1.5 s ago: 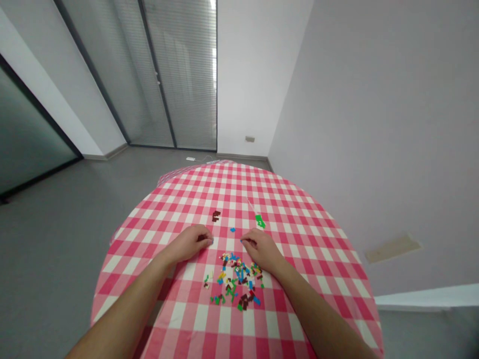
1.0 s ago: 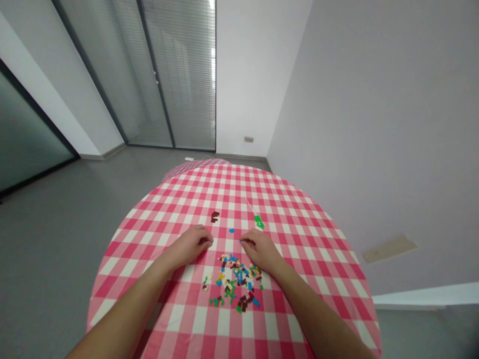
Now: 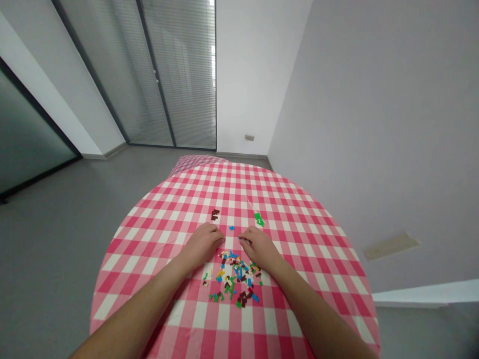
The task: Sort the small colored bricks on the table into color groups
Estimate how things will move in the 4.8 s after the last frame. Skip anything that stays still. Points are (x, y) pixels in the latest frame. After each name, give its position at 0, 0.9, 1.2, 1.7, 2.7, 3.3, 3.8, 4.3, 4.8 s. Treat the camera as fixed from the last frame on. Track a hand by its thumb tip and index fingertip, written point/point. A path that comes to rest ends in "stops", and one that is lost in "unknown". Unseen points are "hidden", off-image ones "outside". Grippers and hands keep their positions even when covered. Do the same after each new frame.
small blue brick: hidden (235, 240) (233, 243) (232, 243) (236, 239) (234, 237) (233, 232) stops
left hand: (223, 238)/(223, 242) (226, 239)/(226, 244) (229, 242)/(230, 246) (223, 247)/(230, 250) (226, 243)/(235, 240) (223, 238)/(230, 240) (218, 236)/(224, 237) (217, 238)/(226, 238) (218, 240)/(224, 242)

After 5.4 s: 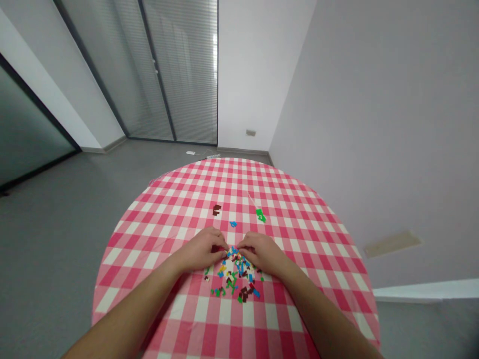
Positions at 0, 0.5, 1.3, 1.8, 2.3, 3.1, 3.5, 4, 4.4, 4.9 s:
small blue brick: hidden hidden (239, 268) (245, 240) (244, 234) (240, 225) (239, 225) (236, 226) stops
left hand: (228, 252)/(232, 255) (228, 253)/(230, 255) (226, 252)/(229, 255) (226, 254)/(229, 256) (225, 254)/(228, 256) (224, 254)/(228, 256) (225, 255)/(229, 256) (217, 248)/(228, 254) (230, 249)/(234, 249) (231, 255)/(234, 253)
right hand: (240, 250)/(235, 250) (251, 262)/(242, 265) (244, 270)/(238, 272) (250, 244)/(247, 244) (248, 239)/(245, 240) (242, 238)/(237, 230) (242, 237)/(236, 233) (243, 239)/(235, 238) (240, 251)/(235, 250) (239, 246)/(235, 249)

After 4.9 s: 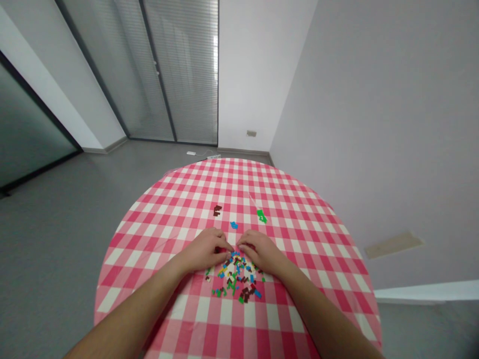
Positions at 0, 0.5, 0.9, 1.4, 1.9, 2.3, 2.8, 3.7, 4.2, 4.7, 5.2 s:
small blue brick: (237, 248) (243, 235) (242, 234) (240, 236) (242, 236) (241, 236) (242, 236) (242, 237) (243, 232) (239, 232) (238, 228)
right hand: (240, 246)/(236, 250) (244, 237)/(240, 234) (244, 236)/(240, 237) (244, 236)/(238, 238) (244, 237)/(240, 237) (242, 236)/(239, 238) (244, 235)/(241, 237) (243, 237)/(241, 238) (244, 232)/(241, 232) (243, 235)/(239, 234) (244, 234)/(238, 230)

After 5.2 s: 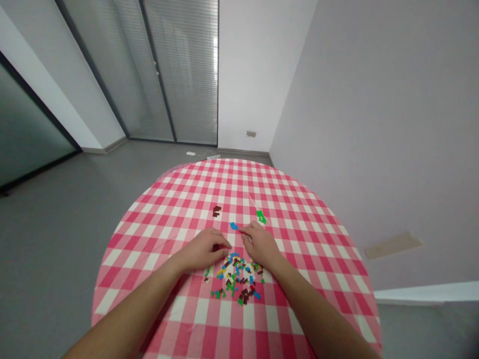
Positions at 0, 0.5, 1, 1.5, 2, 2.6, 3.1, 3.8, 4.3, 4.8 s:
small blue brick: hidden hidden hidden hidden (231, 252) (239, 244) (243, 235) (244, 243) (245, 239) (242, 236)
left hand: (229, 251)/(232, 252) (221, 258)/(228, 263) (224, 253)/(230, 257) (224, 246)/(229, 251) (222, 247)/(229, 251) (229, 246)/(233, 248) (228, 247)/(232, 250) (228, 247)/(229, 253) stops
right hand: (244, 234)/(237, 230) (241, 253)/(235, 254) (236, 257)/(234, 256) (234, 258)/(231, 256) (231, 257)/(229, 255) (242, 245)/(236, 244) (247, 237)/(240, 239) (249, 245)/(243, 247) (250, 242)/(246, 240) (246, 236)/(244, 238)

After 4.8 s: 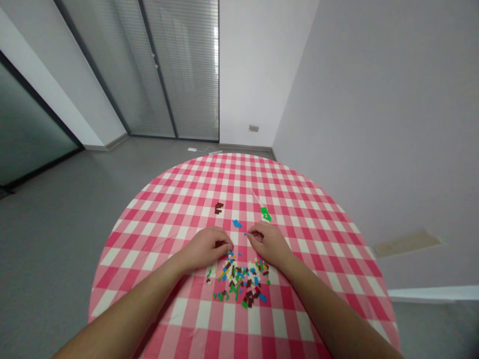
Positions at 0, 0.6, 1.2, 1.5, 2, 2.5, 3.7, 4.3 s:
right hand: (250, 235)/(248, 237) (248, 236)/(240, 233) (248, 236)/(241, 229) (244, 248)/(238, 247) (247, 240)/(242, 242) (251, 233)/(246, 227) (248, 236)/(240, 234) (248, 237)/(240, 231)

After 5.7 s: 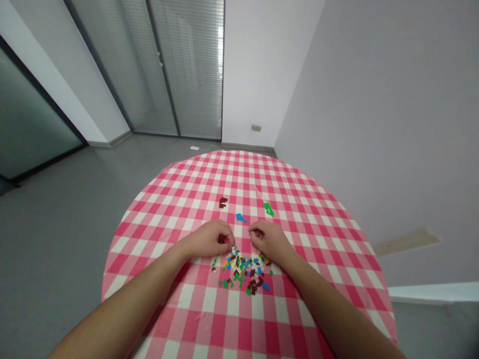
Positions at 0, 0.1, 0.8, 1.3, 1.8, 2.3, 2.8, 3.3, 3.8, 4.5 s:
small blue brick: (250, 231) (252, 230) (253, 226) (249, 226) (246, 223) stops
small blue brick: hidden hidden hidden hidden hidden hidden hidden (236, 248) (240, 248) (249, 232)
right hand: (255, 235)/(249, 233) (256, 233)/(250, 232) (260, 229)/(255, 230) (254, 229)/(249, 229) (253, 229)/(247, 225) (250, 232)/(244, 231) (238, 251)/(233, 251) (240, 250)/(237, 251) (243, 247)/(241, 250) (251, 234)/(245, 232)

